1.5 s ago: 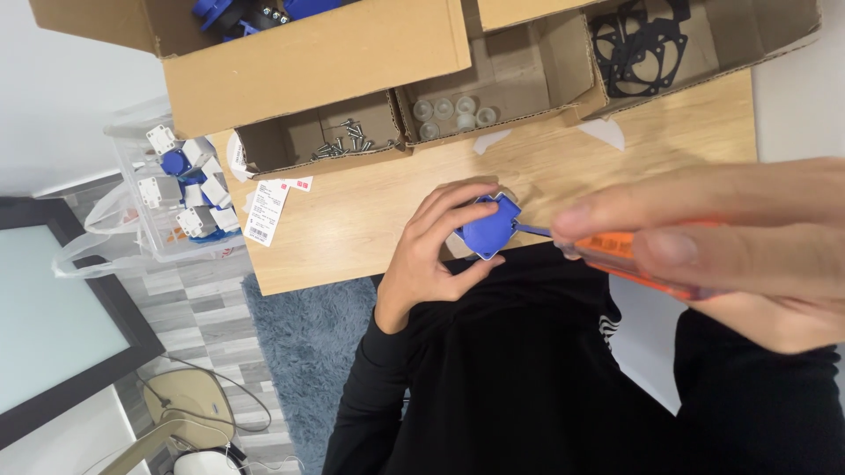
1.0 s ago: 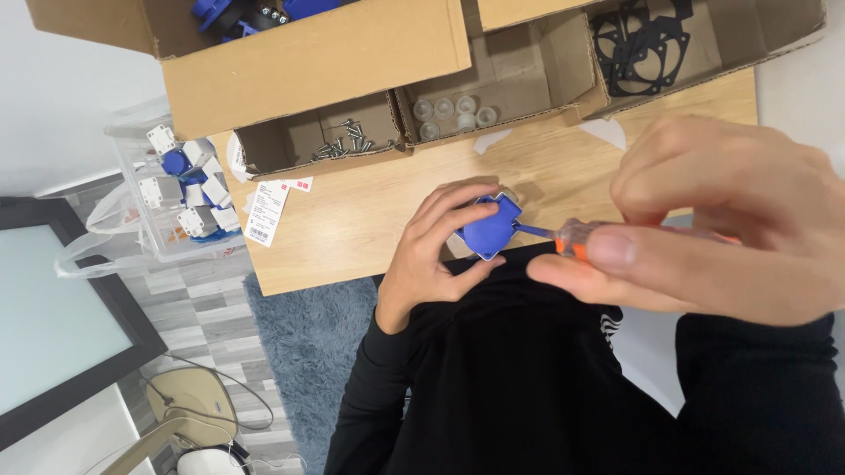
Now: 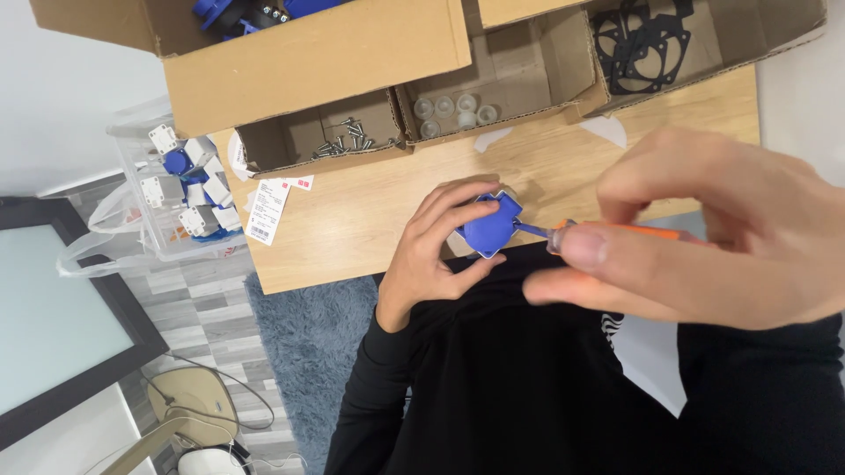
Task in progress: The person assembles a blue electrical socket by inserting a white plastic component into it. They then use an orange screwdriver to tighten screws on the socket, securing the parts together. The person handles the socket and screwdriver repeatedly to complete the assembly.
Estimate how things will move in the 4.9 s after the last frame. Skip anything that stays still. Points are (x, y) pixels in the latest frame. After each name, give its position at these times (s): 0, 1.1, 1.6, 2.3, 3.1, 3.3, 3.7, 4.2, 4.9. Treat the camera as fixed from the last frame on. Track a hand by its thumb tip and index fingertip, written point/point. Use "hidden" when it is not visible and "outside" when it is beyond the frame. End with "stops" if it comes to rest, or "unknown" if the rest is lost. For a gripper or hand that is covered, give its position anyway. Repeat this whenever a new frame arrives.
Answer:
blue and white electrical socket: (488, 226) (486, 224) (474, 213) (468, 207) (480, 227) stops
orange screwdriver: (597, 243) (700, 228) (552, 151) (468, 123) (580, 155) (635, 166) (644, 195) (641, 203) (689, 232)
small silver screw: hidden hidden hidden (303, 117) (350, 136) (387, 162) (395, 212) (397, 226) (475, 259)
left hand: (509, 256)/(499, 207) (509, 258)/(492, 210) (475, 234)/(465, 200) (463, 226)/(460, 194) (438, 236)/(420, 194) (397, 228)/(383, 185) (402, 227)/(397, 194) (402, 227)/(408, 217) (468, 270)/(465, 238)
right hand: (566, 273)/(641, 249) (762, 264)/(748, 251) (594, 159)/(579, 148) (516, 135)/(531, 87) (640, 178)/(725, 138) (720, 175)/(804, 122) (741, 204)/(814, 142) (735, 208)/(809, 148) (810, 235)/(761, 180)

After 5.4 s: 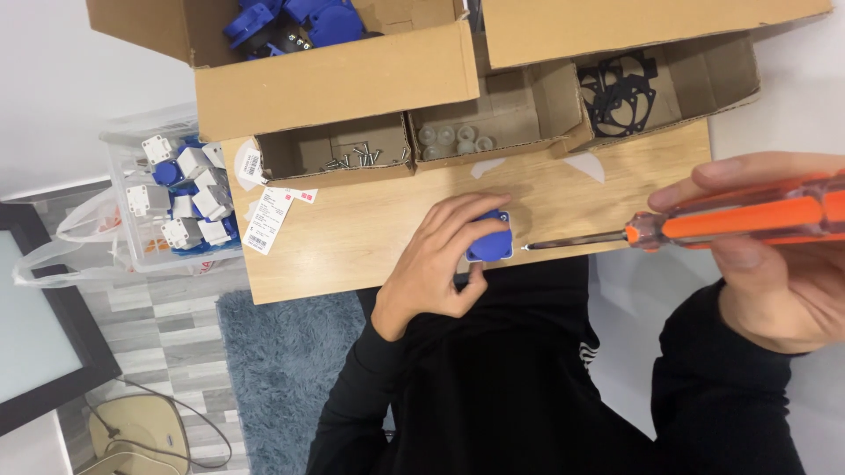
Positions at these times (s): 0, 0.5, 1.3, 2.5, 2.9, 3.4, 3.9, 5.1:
orange screwdriver: (673, 228) (652, 224) (646, 250) (642, 256) (642, 237) (636, 238) (641, 252) (628, 244)
left hand: (479, 266)/(507, 227) (511, 267)/(502, 223) stops
right hand: (722, 229)/(707, 178) (661, 241)/(639, 186) (601, 294)/(647, 232) (722, 203)/(610, 221) (622, 270)/(651, 245) (617, 277)/(694, 206) (695, 276)/(646, 246) (659, 227)/(629, 238)

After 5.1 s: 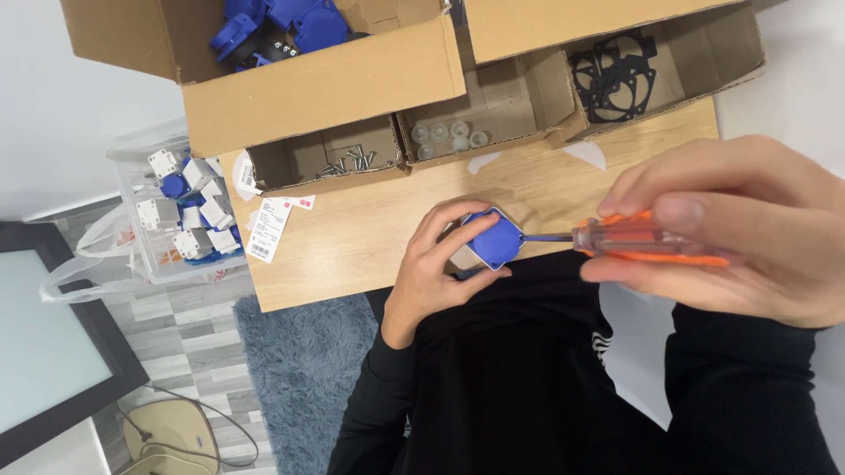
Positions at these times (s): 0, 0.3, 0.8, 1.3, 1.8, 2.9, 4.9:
orange screwdriver: (623, 240) (627, 252) (633, 257) (628, 260) (625, 265) (634, 257) (625, 192)
left hand: (512, 271)/(496, 218) (512, 272)/(495, 218) (512, 272)/(495, 218) (512, 273)/(496, 219) (512, 273)/(495, 219) (513, 273)/(497, 219) (492, 251)/(482, 215)
right hand: (655, 221)/(624, 234) (560, 272)/(681, 251) (680, 246)/(604, 244) (598, 281)/(632, 229) (660, 278)/(617, 254) (690, 251)/(623, 246) (694, 203)/(652, 209)

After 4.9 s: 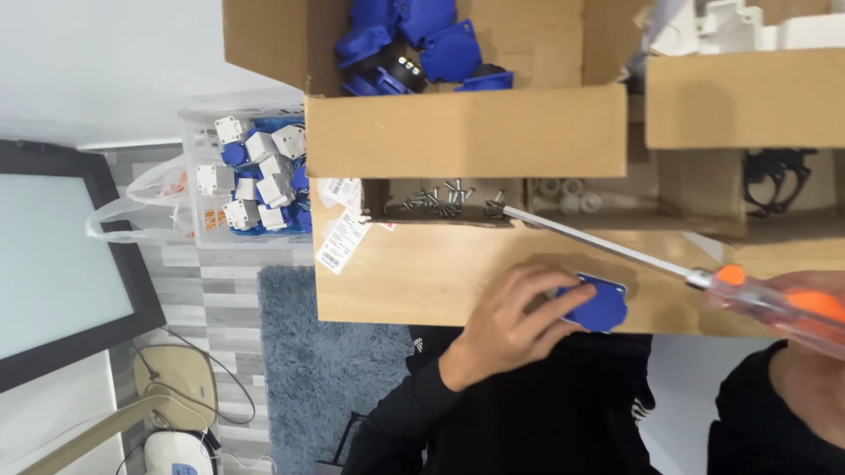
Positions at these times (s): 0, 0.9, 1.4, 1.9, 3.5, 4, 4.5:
blue and white electrical socket: (593, 303) (613, 299) (603, 295) stops
orange screwdriver: (739, 290) (655, 241) (709, 293) (777, 397) outside outside outside
small silver screw: hidden (493, 186) (489, 194) (522, 300) (623, 463) (655, 446) outside
left hand: (586, 325)/(587, 288) (591, 343)/(576, 289) (558, 340)/(549, 292) (515, 358)/(512, 315) unknown
right hand: (830, 330)/(767, 316) (708, 270)/(695, 240) (764, 338)/outside outside outside outside outside

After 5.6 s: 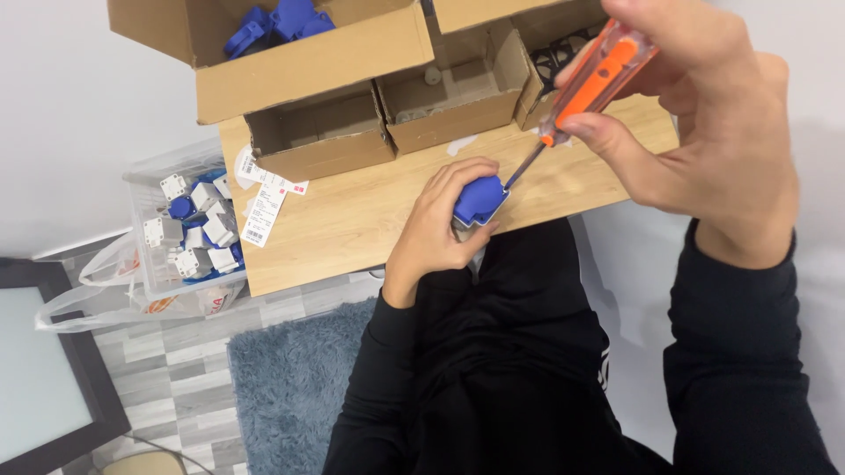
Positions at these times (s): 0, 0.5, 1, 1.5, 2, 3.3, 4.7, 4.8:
orange screwdriver: (574, 108) (581, 105) (585, 114) (588, 127) (586, 117) (596, 120) (564, 114) (563, 119)
right hand: (563, 115)/(619, 2) (509, 132)/(623, 3) (579, 134)/(636, 9) (529, 150)/(624, 43) (574, 140)/(633, 15) (535, 127)/(626, 31) (577, 131)/(582, 7) (569, 141)/(578, 15)

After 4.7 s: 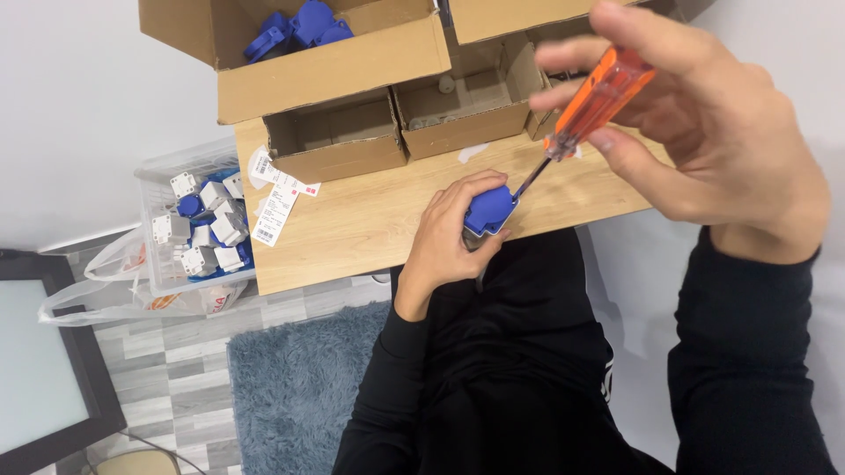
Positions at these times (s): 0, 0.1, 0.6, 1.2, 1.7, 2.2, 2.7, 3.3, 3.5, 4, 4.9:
blue and white electrical socket: (488, 212) (490, 211) (490, 211) (490, 212) (490, 211) (490, 212) (488, 213) (490, 204) (492, 200) (488, 191) (486, 180)
orange screwdriver: (578, 121) (578, 126) (576, 129) (585, 135) (582, 128) (579, 122) (573, 121) (581, 97) (536, 89) (432, 90) (429, 87)
left hand: (509, 232)/(502, 183) (508, 231)/(502, 182) (509, 232)/(504, 183) (508, 232)/(502, 182) (509, 233)/(504, 183) (507, 234)/(502, 184) (510, 233)/(499, 182) (510, 228)/(491, 173) (497, 232)/(489, 170) (498, 205)/(484, 160) (500, 199)/(484, 152)
right hand: (590, 139)/(600, 20) (582, 149)/(596, 28) (529, 133)/(577, 55) (586, 156)/(586, 59) (522, 145)/(579, 53) (573, 138)/(594, 19) (531, 120)/(611, 31) (644, 97)/(680, 41) (589, 88)/(620, 35) (450, 107)/(448, 60) (454, 109)/(456, 51)

